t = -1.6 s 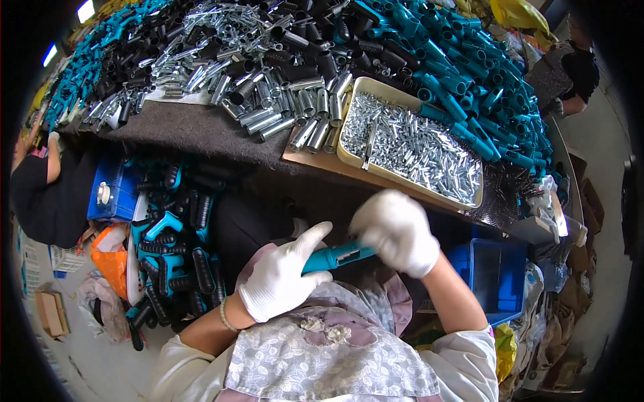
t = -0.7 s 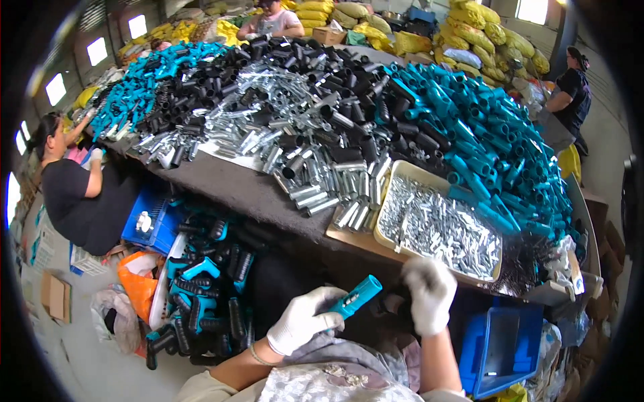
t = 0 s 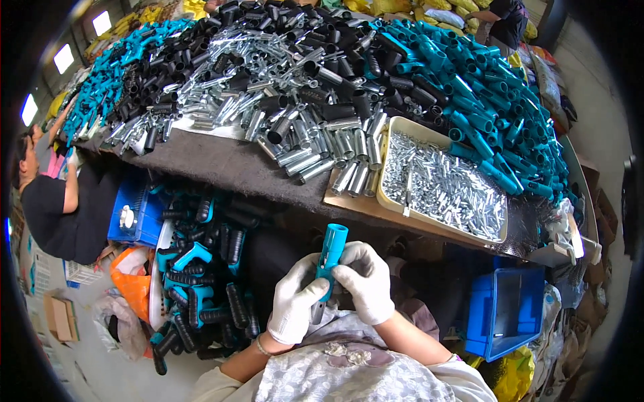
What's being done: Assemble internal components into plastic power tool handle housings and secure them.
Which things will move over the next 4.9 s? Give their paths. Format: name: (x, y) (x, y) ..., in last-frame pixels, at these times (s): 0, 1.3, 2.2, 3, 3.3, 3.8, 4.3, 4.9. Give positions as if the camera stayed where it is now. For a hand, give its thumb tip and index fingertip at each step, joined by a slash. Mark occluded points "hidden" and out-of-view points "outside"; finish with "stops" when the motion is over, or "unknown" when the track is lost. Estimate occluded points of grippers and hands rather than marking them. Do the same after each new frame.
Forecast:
teal plastic tube housing with metal barrel: (330, 257) (270, 265) (397, 299) (397, 278) (376, 288) (367, 264) (354, 281) (358, 288)
black plastic grip sleeve: hidden (301, 232) (400, 298) (400, 275) (388, 283) (371, 262) (358, 278) (367, 284)
coil spring: hidden hidden hidden (438, 266) (424, 257) (401, 243) (391, 259) (400, 267)
teal pistol-grip tool handle: hidden hidden hidden hidden hidden hidden (408, 73) (452, 278)
left hand: (326, 280)/(326, 257) (250, 262)/(278, 265) (412, 320)/(390, 283) (411, 296)/(393, 268) (395, 304)/(390, 265) (387, 288)/(366, 244) (373, 299)/(358, 254) (372, 311)/(365, 267)
right hand: (336, 271)/(340, 261) (308, 246)/(291, 201) (455, 256)/(451, 244) (442, 268)/(442, 258) (417, 266)/(415, 259) (413, 87)/(420, 81) (403, 95)/(412, 75) (468, 273)/(439, 256)

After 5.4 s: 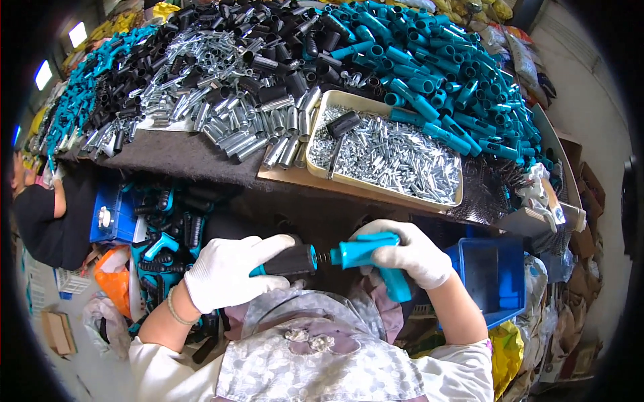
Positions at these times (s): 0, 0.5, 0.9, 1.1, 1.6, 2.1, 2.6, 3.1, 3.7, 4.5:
teal plastic tube housing with metal barrel: (272, 265) (267, 299) (279, 266) (264, 280) (260, 275) (256, 270) (253, 267) (281, 291) (297, 240) (308, 250)
black plastic grip sleeve: (291, 261) (292, 304) (307, 276) (293, 279) (262, 255) (257, 254) (279, 271) (302, 286) (310, 267) (322, 284)
teal pistol-grip tool handle: (374, 253) (367, 254) (355, 291) (369, 270) (304, 235) (295, 234) (327, 285) (344, 279) (326, 292) (335, 308)
left hand: (284, 284)/(286, 240) (276, 323)/(296, 294) (278, 281)/(293, 254) (270, 278)/(270, 260) (268, 274)/(269, 260) (272, 272)/(269, 257) (262, 270)/(267, 263) (279, 296)/(276, 283) (317, 105)/(316, 98) (322, 101)/(317, 94)
right hand: (373, 262)/(353, 243) (348, 312)/(318, 305) (345, 281)/(322, 263) (424, 240)/(387, 194) (358, 284)/(335, 255) (348, 279)/(323, 263) (335, 251)/(332, 264) (330, 233)/(334, 229) (291, 256)/(289, 247) (300, 267)/(295, 255)

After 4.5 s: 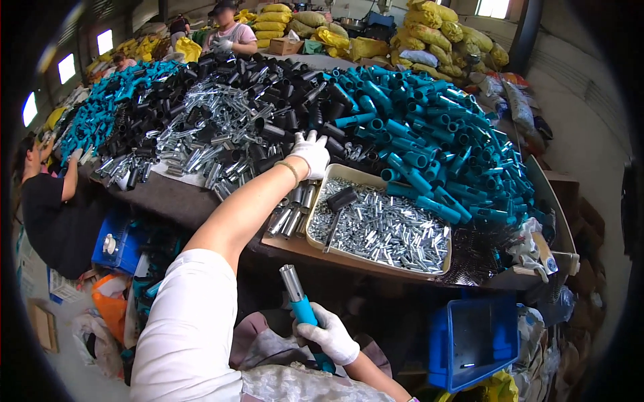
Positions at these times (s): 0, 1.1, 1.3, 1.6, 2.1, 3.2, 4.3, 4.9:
teal plastic tube housing with metal barrel: (304, 312) (308, 306) (301, 307) (308, 309) (319, 300) (324, 319) (318, 331) (321, 334)
black plastic grip sleeve: (315, 342) (316, 335) (312, 336) (317, 338) (325, 328) hidden hidden hidden
teal pistol-grip tool handle: (326, 364) (326, 356) (323, 356) (328, 361) (333, 353) (370, 330) (367, 339) (373, 340)
short metal nozzle piece: hidden hidden hidden hidden hidden (251, 274) (272, 304) (291, 318)
left hand: (325, 171)/(321, 163) (321, 171)/(321, 163) (323, 169)/(320, 162) (317, 173)/(321, 168) (322, 169)/(320, 165) (235, 266)/(253, 265) (276, 316)/(280, 307) (273, 331)/(287, 325)
right hand: (295, 326)/(292, 315) (302, 320)/(297, 311) (296, 322)/(291, 310) (303, 324)/(297, 313) (318, 307)/(306, 296) (316, 329)/(321, 297) (302, 339)/(302, 323) (305, 338)/(306, 324)

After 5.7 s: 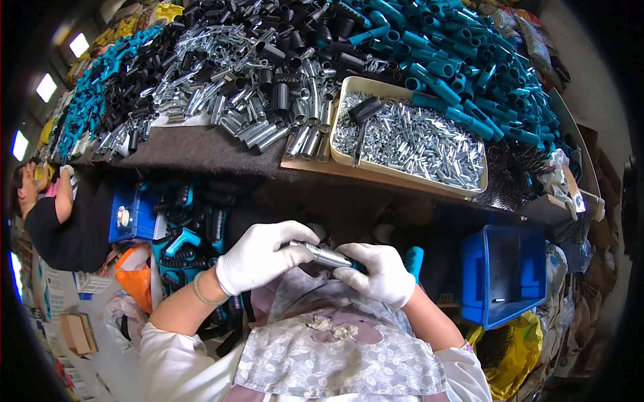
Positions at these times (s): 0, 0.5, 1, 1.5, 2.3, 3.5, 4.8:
teal plastic tube housing with metal barrel: (356, 265) (376, 258) hidden hidden hidden hidden hidden
teal pistol-grip tool handle: (414, 261) (340, 270) (329, 292) (323, 291) hidden (299, 241) hidden
short metal nozzle piece: (303, 247) (422, 199) hidden hidden hidden hidden hidden
left hand: (307, 258)/(311, 247) (326, 276)/(324, 211) (319, 297)/(329, 271) (326, 287)/(323, 268) (335, 278)/(331, 274) (296, 262)/(290, 232) (200, 247)/(196, 246)
right hand: (337, 274)/(339, 253) (393, 252)/(367, 239) (336, 259)/(335, 257) (327, 273)/(326, 278) (331, 241)/(328, 239) (371, 229)/(362, 228) (350, 242)/(344, 240)

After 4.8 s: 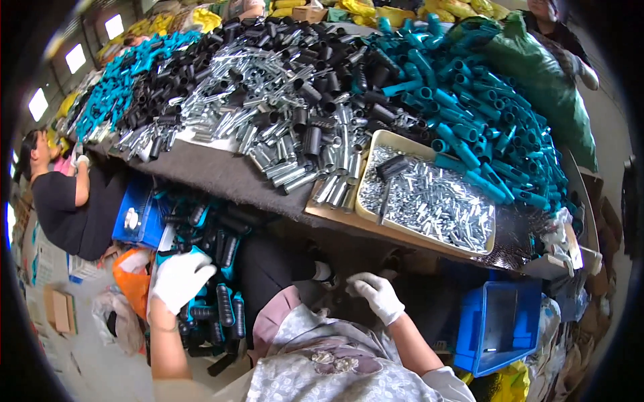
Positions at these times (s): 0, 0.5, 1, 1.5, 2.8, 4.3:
long slotted metal tube: hidden hidden hidden (257, 139) (360, 163) (326, 209)
metal cylinder sleeve: hidden hidden hidden hidden (422, 196) (350, 232)
left hand: (213, 271)/(209, 268) (314, 172)/(313, 161) (285, 96)/(277, 98) (257, 139)/(261, 123) (353, 151)/(366, 144) (315, 193)/(322, 192)
right hand: (357, 285)/(351, 282) (397, 242)/(389, 236) (349, 143)/(357, 141) (345, 123)/(361, 118) (431, 203)/(429, 191) (390, 244)/(403, 224)

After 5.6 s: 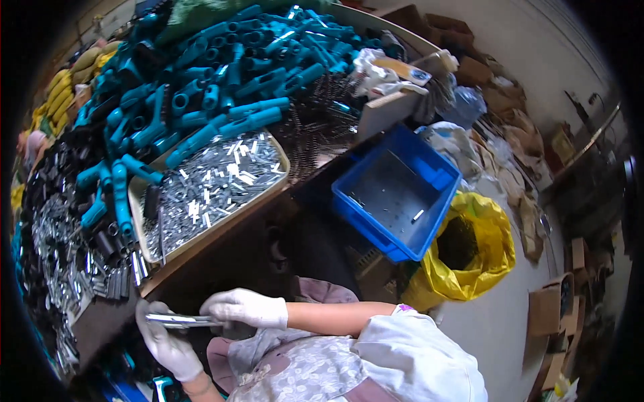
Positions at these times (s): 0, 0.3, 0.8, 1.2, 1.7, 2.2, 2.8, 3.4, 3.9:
long slotted metal tube: (171, 320) (238, 323) (262, 311) (264, 313) (242, 327) (179, 332) (186, 340) (204, 358) (216, 355)
metal cylinder sleeve: (204, 322) (256, 314) (280, 299) (281, 299) (255, 310) (173, 307) (183, 315) (213, 337) (226, 333)
thin metal firing pin rod: hidden hidden hidden hidden (406, 173) (220, 322) (221, 328) (242, 298) (238, 310)
left hand: (150, 323)/(145, 299) (239, 334)/(235, 318) (268, 314)/(264, 300) (270, 320)/(263, 304) (251, 334)/(244, 319) (191, 338)/(179, 322) (197, 347)/(183, 330) (215, 362)/(198, 345) (230, 359)/(211, 343)
right hand: (209, 311)/(205, 317) (260, 323)/(257, 311) (399, 157)/(396, 156) (389, 162)/(389, 162) (416, 157)/(416, 152) (225, 326)/(218, 315) (226, 328)/(222, 323) (253, 283)/(251, 279) (243, 312)/(242, 304)

